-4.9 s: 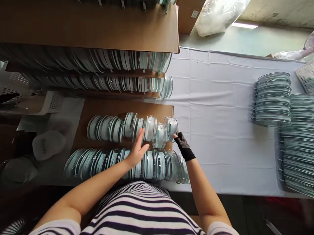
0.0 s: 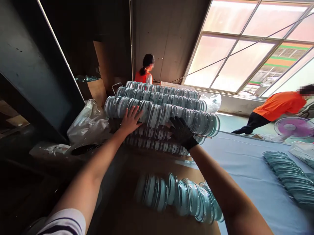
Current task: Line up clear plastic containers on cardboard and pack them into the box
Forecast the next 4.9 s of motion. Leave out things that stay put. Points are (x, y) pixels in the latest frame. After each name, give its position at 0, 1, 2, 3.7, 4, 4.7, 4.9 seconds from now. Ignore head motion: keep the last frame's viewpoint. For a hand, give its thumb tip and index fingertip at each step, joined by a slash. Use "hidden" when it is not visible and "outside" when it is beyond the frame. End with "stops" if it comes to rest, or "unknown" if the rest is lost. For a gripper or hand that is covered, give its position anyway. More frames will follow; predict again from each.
short row of clear teal-rimmed containers: (179, 196) (179, 196) (164, 193) (165, 225) (165, 225) (165, 225) (167, 207)
clear oval container with Beauty lettering: (217, 203) (217, 203) (210, 205) outside outside (176, 232) (206, 214)
left hand: (142, 124)/(143, 112) (115, 115)/(100, 107) (129, 192)/(128, 190) unknown
right hand: (169, 134)/(165, 126) (204, 131)/(219, 125) (206, 208)/(204, 206) outside outside/(167, 225) (178, 227)/(180, 192) (205, 210)/(210, 198)

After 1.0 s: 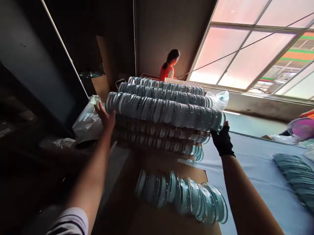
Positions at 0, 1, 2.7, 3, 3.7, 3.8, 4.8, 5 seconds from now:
short row of clear teal-rimmed containers: (181, 196) (164, 190) (162, 229) (162, 229) (162, 229) (165, 208) (162, 191) (165, 191)
clear oval container with Beauty lettering: (220, 204) (211, 205) outside outside (172, 233) (206, 215) (194, 210) (196, 209)
left hand: (115, 111)/(100, 103) (129, 188)/(129, 185) unknown
right hand: (208, 129)/(225, 123) (207, 207)/(205, 205) outside outside/(164, 226) (176, 227)/(180, 192) (205, 211)/(211, 198) (190, 204)/(192, 194) (186, 198)/(186, 191)

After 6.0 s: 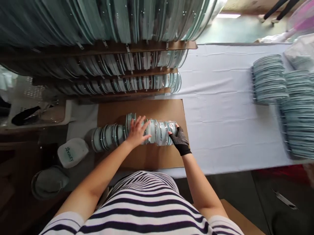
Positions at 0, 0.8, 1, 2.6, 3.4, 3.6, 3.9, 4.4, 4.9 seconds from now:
short row of clear teal-rimmed containers: (132, 133) (129, 136) (132, 148) (120, 168) (111, 171) (111, 173) (120, 170) (117, 166) (124, 165)
clear oval container with Beauty lettering: (171, 133) (173, 133) (177, 139) (181, 140) stops
left hand: (149, 134)/(149, 121) (104, 134)/(99, 127) (109, 147)/(105, 138) (103, 145)/(103, 137) (113, 151)/(113, 143) (113, 152)/(113, 143) (112, 152)/(113, 143) (125, 153)/(125, 142) (124, 153)/(125, 142)
right hand: (168, 131)/(174, 123) (170, 129)/(174, 122) (173, 135)/(176, 130) unknown

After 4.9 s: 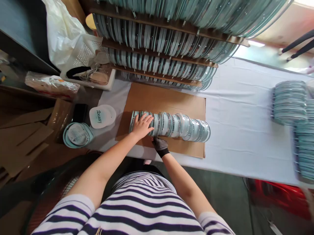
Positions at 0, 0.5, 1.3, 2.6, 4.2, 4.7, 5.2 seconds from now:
left hand: (153, 128)/(155, 118) (163, 130)/(167, 120) (161, 130)/(165, 121) (181, 132)/(183, 120) (192, 136)/(193, 124) (197, 139)/(198, 124) (202, 138)/(201, 125)
right hand: (153, 141)/(153, 140) (166, 114)/(166, 114) (164, 138)/(164, 140) (187, 120)/(186, 119) (196, 135)/(193, 135) (213, 132)/(209, 131) (203, 122)/(206, 124)

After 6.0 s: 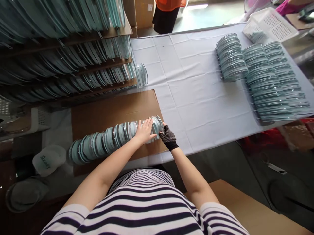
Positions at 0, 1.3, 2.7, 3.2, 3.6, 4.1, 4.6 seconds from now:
short row of clear teal-rimmed containers: (115, 139) (84, 154) stops
clear oval container with Beauty lettering: (158, 126) (127, 144) (118, 178) (126, 167) (115, 161) (123, 174) (126, 170)
right hand: (163, 132)/(164, 124) (136, 155)/(135, 145) (97, 216)/(96, 178) (121, 182)/(112, 176) (131, 177)/(137, 144) (122, 172)/(114, 150) (130, 155)/(124, 144)

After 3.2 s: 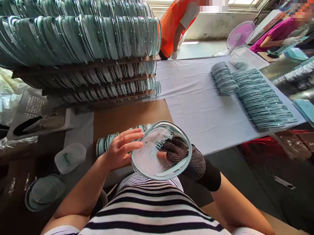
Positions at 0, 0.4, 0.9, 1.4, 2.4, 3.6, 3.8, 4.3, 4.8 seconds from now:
clear oval container with Beauty lettering: (161, 151) (152, 146) (157, 157) (157, 156) (150, 140) (163, 129) (165, 132) (165, 146) (167, 150)
right hand: (164, 157)/(157, 153) (182, 142)/(176, 127) (168, 146)/(155, 134) (168, 138)/(159, 133) (178, 134)/(178, 120) (176, 130)/(176, 123) (180, 128)/(180, 123) (179, 150)/(178, 134) (168, 171)/(158, 166)

